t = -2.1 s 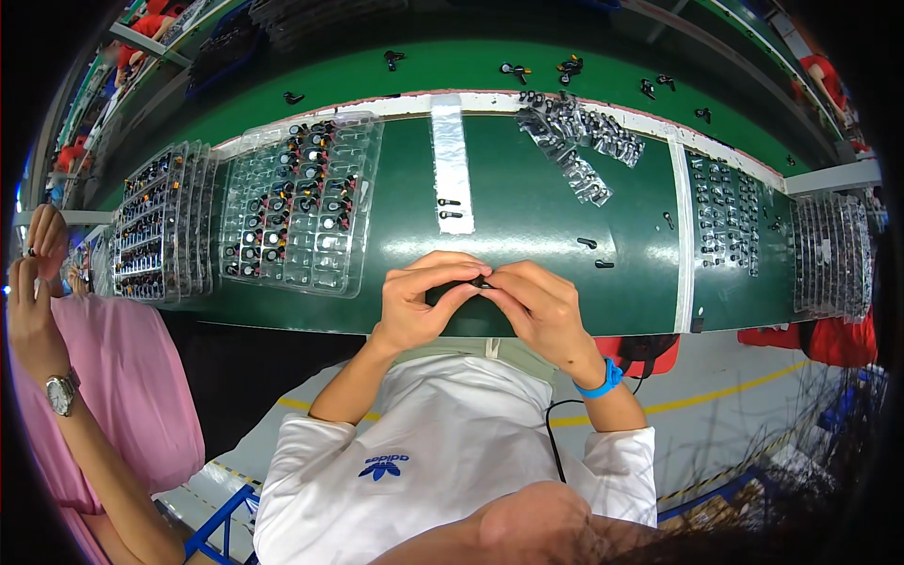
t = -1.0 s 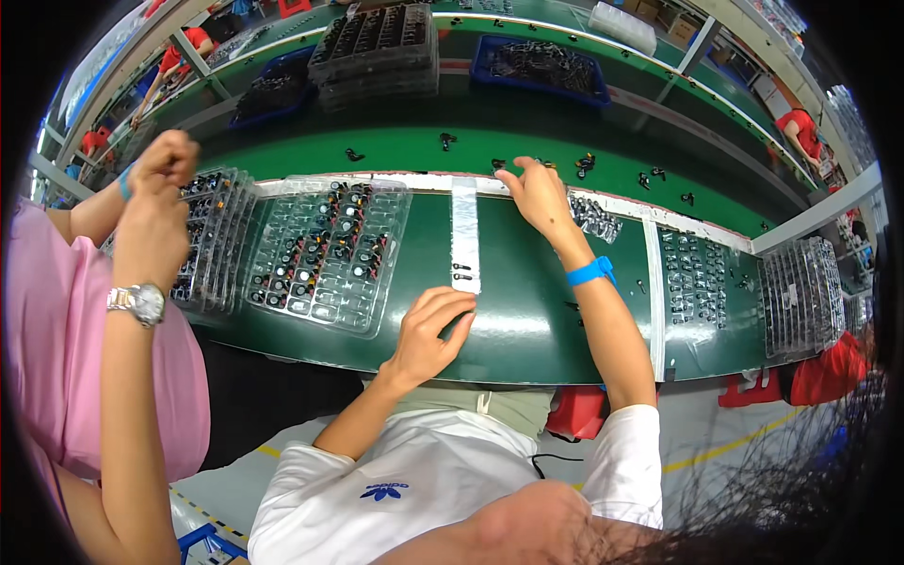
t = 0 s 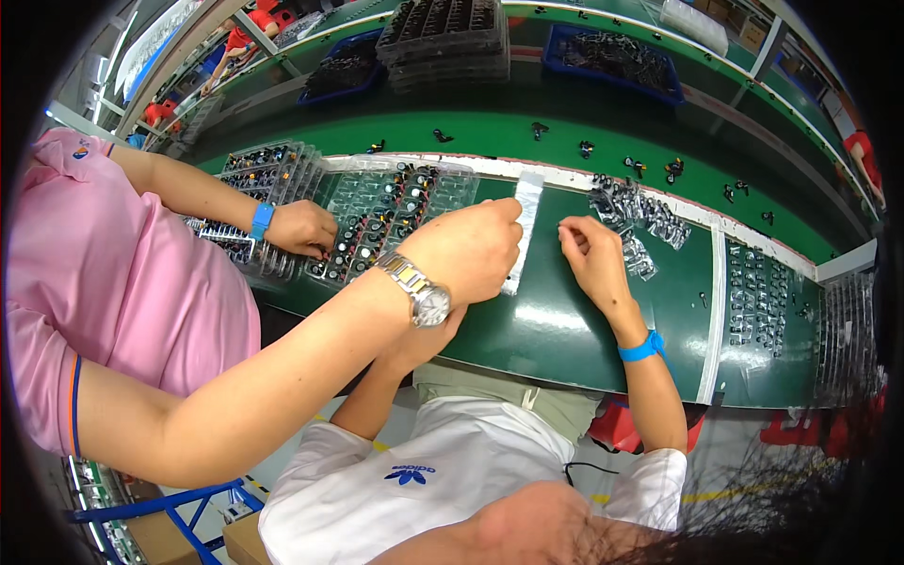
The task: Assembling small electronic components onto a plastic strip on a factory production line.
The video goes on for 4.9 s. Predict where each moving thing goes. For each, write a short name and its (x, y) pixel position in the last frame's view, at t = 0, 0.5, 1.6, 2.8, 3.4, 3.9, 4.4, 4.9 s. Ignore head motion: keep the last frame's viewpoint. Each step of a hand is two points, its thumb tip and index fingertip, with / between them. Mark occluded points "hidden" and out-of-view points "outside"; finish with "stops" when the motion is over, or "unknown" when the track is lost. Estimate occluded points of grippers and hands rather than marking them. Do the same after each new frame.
black earbud body: hidden (446, 235) (494, 330) (534, 293) (543, 300) (535, 282) (647, 142) (647, 142)
small black earbud cover: (562, 227) (564, 265) (577, 301) (544, 299) (547, 309) (539, 288) hidden hidden
left hand: (470, 305)/(478, 290) (499, 289)/(499, 288) (451, 337)/(454, 326) (537, 316)/(545, 295) (538, 317)/(544, 304) (530, 299)/(537, 280) (501, 307)/(501, 296) (553, 296)/(565, 273)
right hand: (562, 230)/(563, 225) (569, 272)/(567, 263) (581, 309)/(579, 300) (553, 315)/(549, 301) (550, 322)/(555, 309) (546, 298)/(546, 285) (562, 178)/(566, 160) (646, 257)/(655, 254)

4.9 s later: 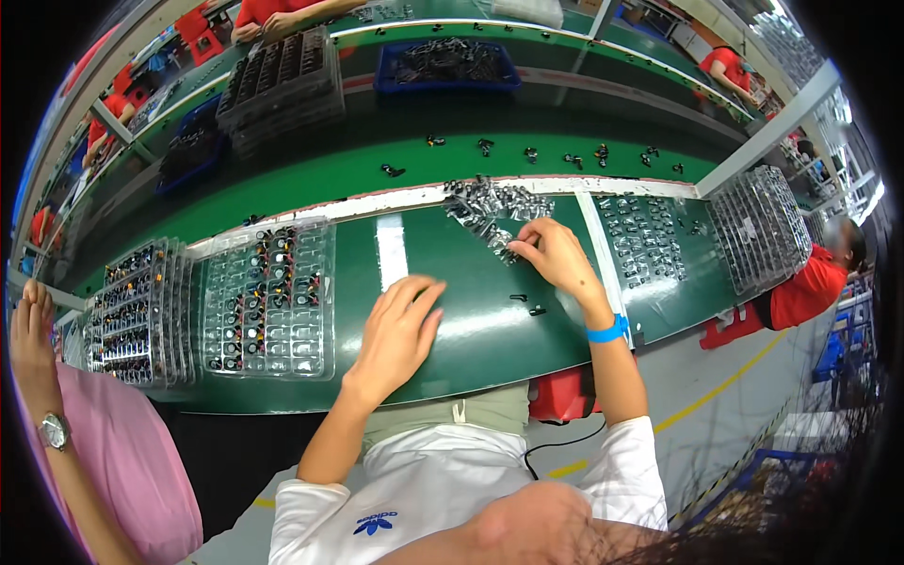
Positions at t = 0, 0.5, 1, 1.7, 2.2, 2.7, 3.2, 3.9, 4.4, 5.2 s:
clear plastic strip of black covers: hidden hidden (509, 204) (520, 205) (498, 226) (436, 309) (397, 273) (397, 279) (395, 284) (399, 286)
left hand: (438, 313)/(441, 288) (480, 241)/(457, 181) (478, 211)/(468, 185) (500, 225)/(498, 192) (478, 251)/(485, 231) (389, 328)/(398, 318) (400, 324)/(392, 301) (410, 322)/(403, 305) (415, 332)/(396, 300) (431, 279)/(401, 247)
right hand: (517, 243)/(525, 236) (478, 208)/(483, 195) (491, 181)/(499, 182) (534, 167)/(524, 156) (510, 224)/(487, 195) (493, 289)/(470, 282) (401, 214)/(399, 210) (393, 225)/(392, 218) (397, 213)/(395, 206) (404, 231)/(404, 227)

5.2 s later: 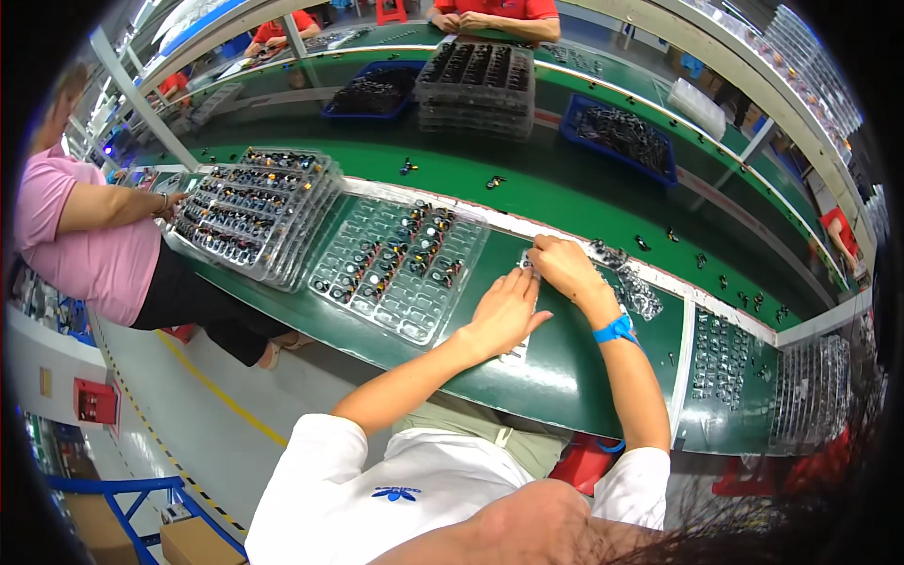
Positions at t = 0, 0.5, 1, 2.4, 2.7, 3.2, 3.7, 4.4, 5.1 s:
black earbud body: hidden hidden (460, 252) (544, 285) (543, 286) (541, 285) (582, 255) (628, 217) (628, 217)
small black earbud cover: (531, 256) (553, 239) (564, 280) (542, 314) (542, 316) (537, 317) hidden hidden hidden
small black earbud cover: (528, 262) (528, 262) (528, 262) (528, 262) (528, 262) hidden hidden (523, 266) (561, 272)
left hand: (545, 313)/(534, 274) (511, 287)/(518, 266) (463, 255)/(469, 247) (526, 319)/(538, 306) (533, 326)/(542, 308) (524, 318)/(536, 302) (552, 310)/(555, 289) (526, 314)/(526, 283) (459, 248)/(469, 237)
right hand: (540, 262)/(541, 260) (553, 242)/(551, 236) (572, 287)/(569, 279) (548, 326)/(549, 312) (550, 327)/(551, 311) (540, 323)/(541, 312) (567, 312)/(568, 307) (533, 275)/(529, 265) (563, 281)/(562, 274)

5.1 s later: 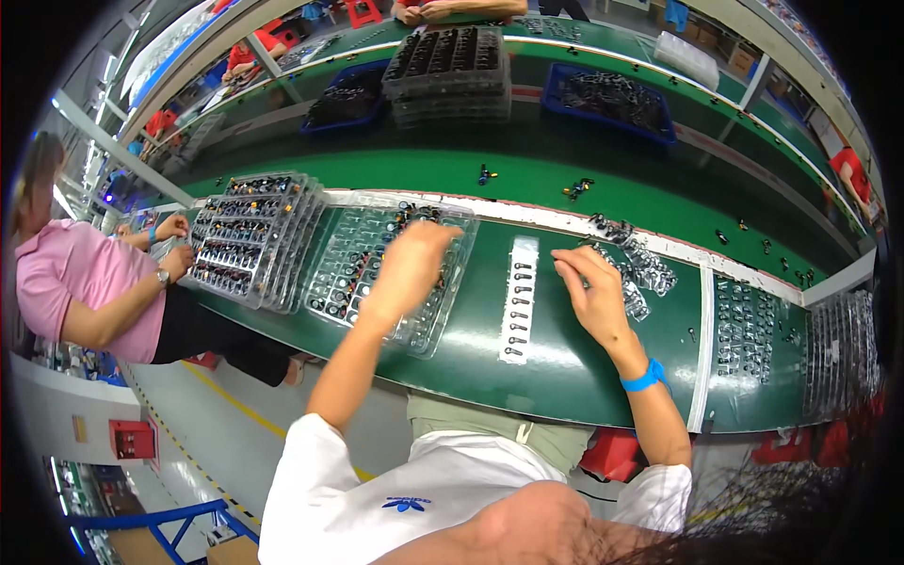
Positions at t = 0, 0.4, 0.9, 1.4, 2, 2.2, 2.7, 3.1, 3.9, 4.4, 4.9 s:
black earbud body: hidden (428, 273) (459, 253) (538, 295) (533, 306) (534, 304) (532, 309) (497, 192) (531, 195) stops
small black earbud cover: (554, 258) (539, 271) (553, 280) (546, 284) (537, 290) (540, 288) (540, 297) hidden hidden hidden hidden
black earbud body with yellow tab: hidden hidden hidden hidden hidden hidden hidden hidden hidden (423, 215) (535, 283)
small black earbud cover: (523, 266) (523, 266) (523, 266) (523, 266) (523, 266) (523, 266) (523, 266) (523, 266) (534, 257) (537, 286) (551, 283)
left hand: (446, 246)/(455, 233) (422, 283)/(433, 272) (460, 275)/(468, 259) (532, 306)/(540, 285) (529, 317)/(537, 294) (527, 314)/(536, 293) (525, 311)/(532, 296) (502, 202)/(494, 185) (431, 246)/(446, 234) (418, 225)/(423, 214) (525, 294)/(532, 268)
right hand: (561, 266)/(559, 258) (556, 278)/(552, 269) (573, 287)/(571, 277) (558, 298)/(555, 284) (550, 313)/(547, 300) (546, 315)/(546, 298) (543, 311)/(545, 302) (533, 272)/(528, 259) (548, 270)/(537, 256) (542, 295)/(539, 283) (557, 297)/(558, 284)

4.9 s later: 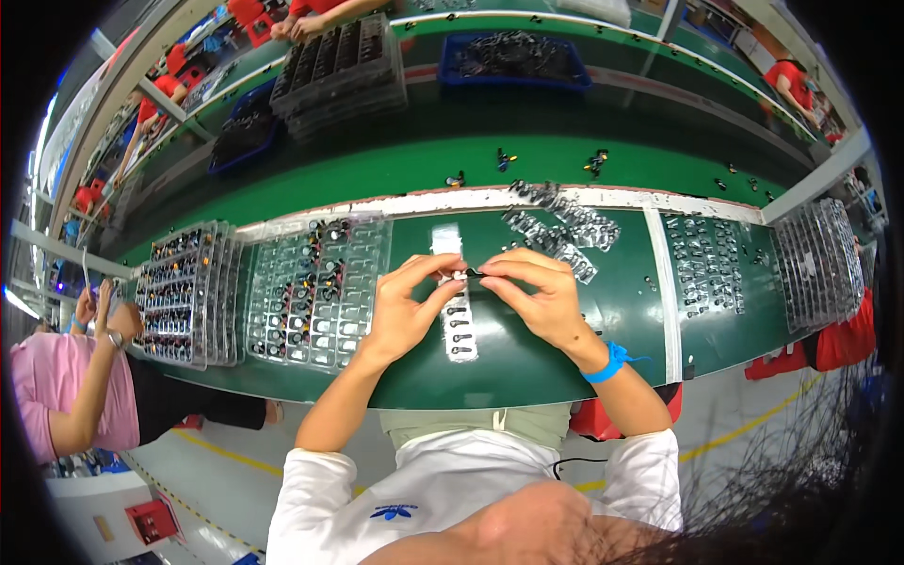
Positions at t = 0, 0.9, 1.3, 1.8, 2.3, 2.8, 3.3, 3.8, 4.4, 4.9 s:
black earbud body with yellow tab: (462, 274) (397, 258) (407, 250) (401, 250) (401, 255) (409, 254) (398, 257) (400, 260) (417, 256) (424, 265)
small black earbud cover: (475, 273) (463, 290) (465, 290) (466, 293) (479, 284) (476, 280) (462, 294) (461, 292) (466, 298) hidden
left hand: (454, 287)/(454, 259) (461, 305)/(457, 274) (458, 309)/(452, 278) (460, 311)/(450, 281) (454, 305)/(450, 277) (453, 306)/(447, 276) (459, 311)/(455, 282) (464, 311)/(461, 284) (459, 309)/(461, 292) (414, 270)/(411, 241)
right hand: (487, 284)/(484, 270) (480, 300)/(474, 288) (479, 302)/(475, 288) (479, 304)/(475, 292) (488, 294)/(487, 285) (490, 295)/(487, 279) (479, 308)/(471, 294) (480, 306)/(473, 294) (479, 311)/(476, 302) (516, 251)/(526, 206)

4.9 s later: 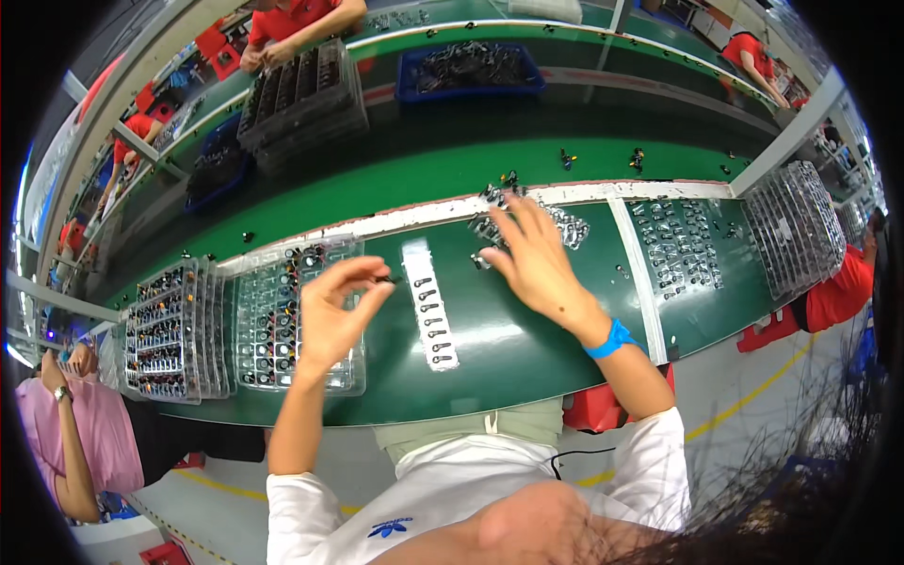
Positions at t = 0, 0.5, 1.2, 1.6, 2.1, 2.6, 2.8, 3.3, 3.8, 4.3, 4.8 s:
pile of empty clear plastic strips: (530, 226) (540, 240) (552, 243) stops
black earbud body with yellow tab: (386, 280) (375, 177) (420, 176) stops
black earbud body: hidden hidden hidden hidden (322, 239) (319, 235) (359, 257) (432, 300) (427, 306) (429, 315) (430, 313)
small black earbud cover: (422, 282) (422, 282) (422, 277) (430, 270) (441, 273) (444, 274) (439, 275) (435, 297) (429, 303) stops
left hand: (388, 287)/(382, 258) (387, 177)/(386, 163) (444, 332)/(438, 316) (368, 307)/(371, 288) (321, 254)/(321, 246) (314, 249)/(318, 236) (349, 263)/(352, 244) (429, 313)/(424, 271) (430, 319)/(424, 280) (433, 324)/(429, 294) (440, 329)/(434, 301)
right hand: (486, 257)/(490, 213) (527, 273)/(526, 230) (437, 284)/(435, 281) (444, 272)/(437, 266) (459, 278)/(452, 269) (459, 277)/(454, 267) (456, 281)/(452, 271) (455, 303)/(445, 292) (452, 311)/(442, 300) (453, 316)/(444, 306) (461, 321)/(445, 307)

